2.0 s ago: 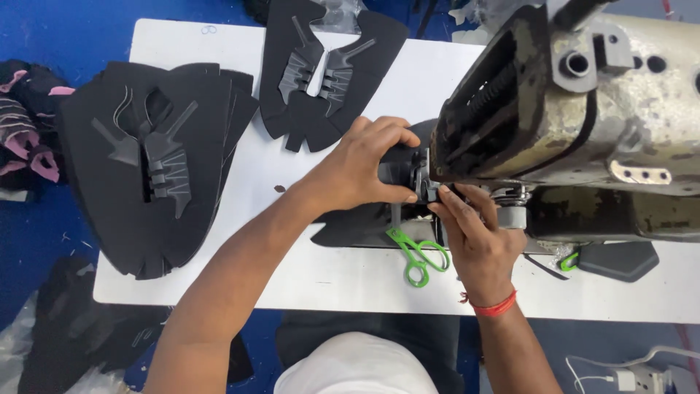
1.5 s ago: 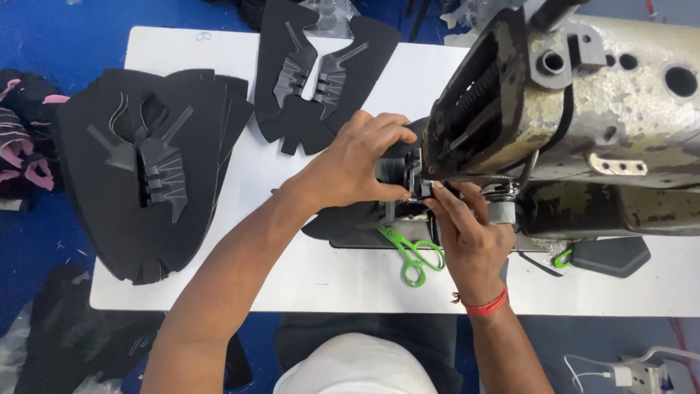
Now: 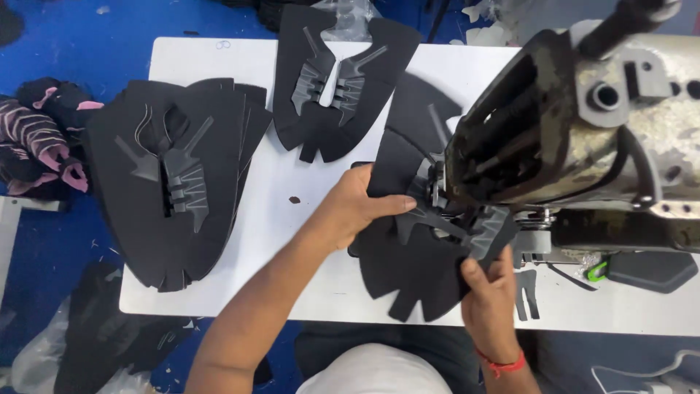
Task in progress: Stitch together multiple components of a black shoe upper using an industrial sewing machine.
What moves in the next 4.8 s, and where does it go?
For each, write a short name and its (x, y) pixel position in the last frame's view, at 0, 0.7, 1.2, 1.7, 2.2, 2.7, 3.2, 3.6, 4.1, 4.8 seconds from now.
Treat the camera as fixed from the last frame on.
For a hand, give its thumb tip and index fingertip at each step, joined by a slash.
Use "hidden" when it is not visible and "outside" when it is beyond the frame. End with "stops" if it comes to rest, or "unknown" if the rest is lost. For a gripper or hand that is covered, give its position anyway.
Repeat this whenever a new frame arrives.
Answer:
black shoe upper with grey lace overlays: (435, 208) (437, 201) (440, 191) (419, 192) (419, 192) (429, 185) (441, 191) (437, 206) (427, 202) (418, 207)
left hand: (411, 204)/(413, 182) (415, 211)/(409, 196) (409, 202)/(397, 192) (432, 231)/(432, 233) (435, 228)/(436, 227) (413, 211)/(398, 191) (413, 207)/(424, 178) (412, 189)/(416, 146) (414, 223)/(414, 171) (408, 220)/(416, 178)
right hand: (468, 260)/(476, 229) (491, 236)/(518, 204) (477, 249)/(502, 219) (546, 203)/(552, 190) (561, 176)/(571, 157) (496, 244)/(510, 231) (475, 264)/(481, 248) (434, 290)/(439, 273) (459, 302)/(453, 282) (433, 220)/(436, 203)

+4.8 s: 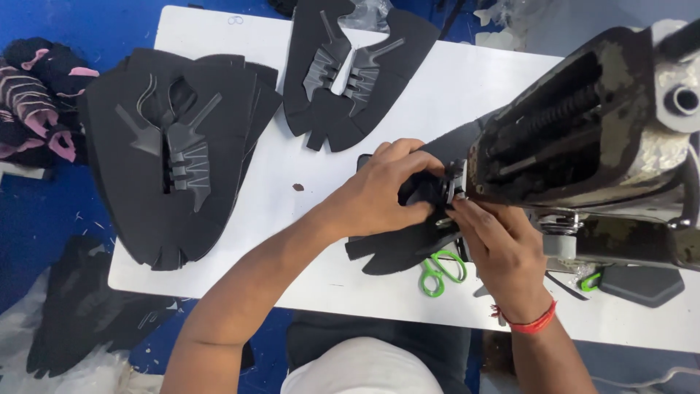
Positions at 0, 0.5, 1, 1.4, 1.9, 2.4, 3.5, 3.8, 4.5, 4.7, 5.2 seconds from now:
left hand: (426, 212)/(439, 170) (431, 209)/(438, 171) (426, 204)/(441, 172) (431, 214)/(439, 168) (433, 207)/(441, 173) (438, 206)/(440, 173) (440, 210)/(440, 172) (438, 203)/(440, 173) (442, 208)/(443, 173) (447, 213)/(441, 172) (447, 217)/(439, 171)
right hand: (453, 213)/(460, 195) (458, 232)/(453, 203) (458, 222)/(453, 205) (453, 215)/(457, 209) (453, 225)/(449, 209) (460, 230)/(449, 211) (467, 229)/(462, 214) (476, 239)/(453, 208) (463, 227)/(450, 210) (470, 238)/(449, 214) (470, 221)/(473, 198)

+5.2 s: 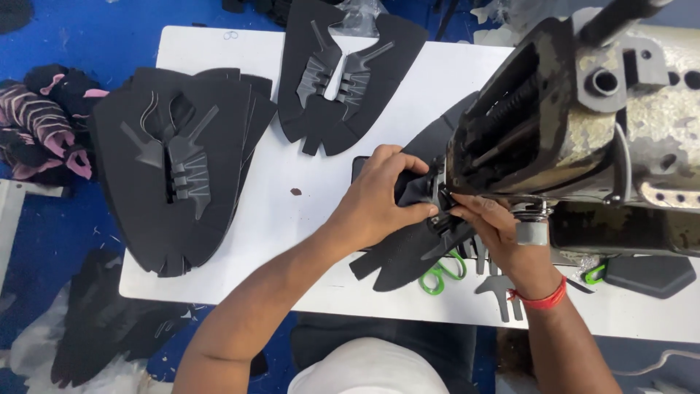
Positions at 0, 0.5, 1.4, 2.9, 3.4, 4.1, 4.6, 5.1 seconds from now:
black shoe upper with grey lace overlays: (429, 199) (433, 199) (428, 198) (439, 192) (428, 188) (429, 184) (434, 179) (440, 193)
left hand: (432, 214)/(423, 170) (434, 208)/(432, 158) (429, 207)/(437, 152) (422, 203)/(422, 190) (420, 200)/(420, 185) (421, 194)/(415, 177) (423, 187)/(413, 175) (416, 193)/(418, 172)
right hand: (456, 216)/(457, 193) (457, 208)/(462, 190) (462, 198)/(467, 189) (484, 234)/(507, 217) (484, 227)/(450, 195) (490, 227)/(449, 191) (486, 221)/(458, 189) (512, 257)/(509, 223)

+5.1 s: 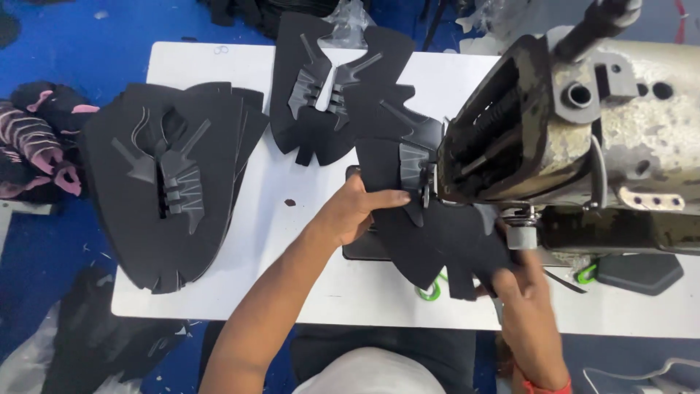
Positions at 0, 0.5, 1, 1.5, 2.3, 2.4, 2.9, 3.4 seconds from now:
black shoe upper with grey lace overlays: (429, 197) (409, 190) (415, 186) (432, 192) (432, 183) (433, 180) (420, 151) (386, 142)
left hand: (405, 198)/(407, 177) (419, 226)/(421, 223) (412, 216)/(408, 198) (411, 204)/(377, 155) (427, 212)/(428, 167) (425, 211)/(430, 166) (415, 203)/(405, 149) (401, 208)/(401, 182)
right hand: (501, 258)/(497, 224) (524, 196)/(531, 169) (513, 210)/(514, 201) (492, 243)/(494, 223) (481, 244)/(477, 246) (482, 240)/(478, 240) (528, 189)/(528, 178) (437, 275)/(434, 264)

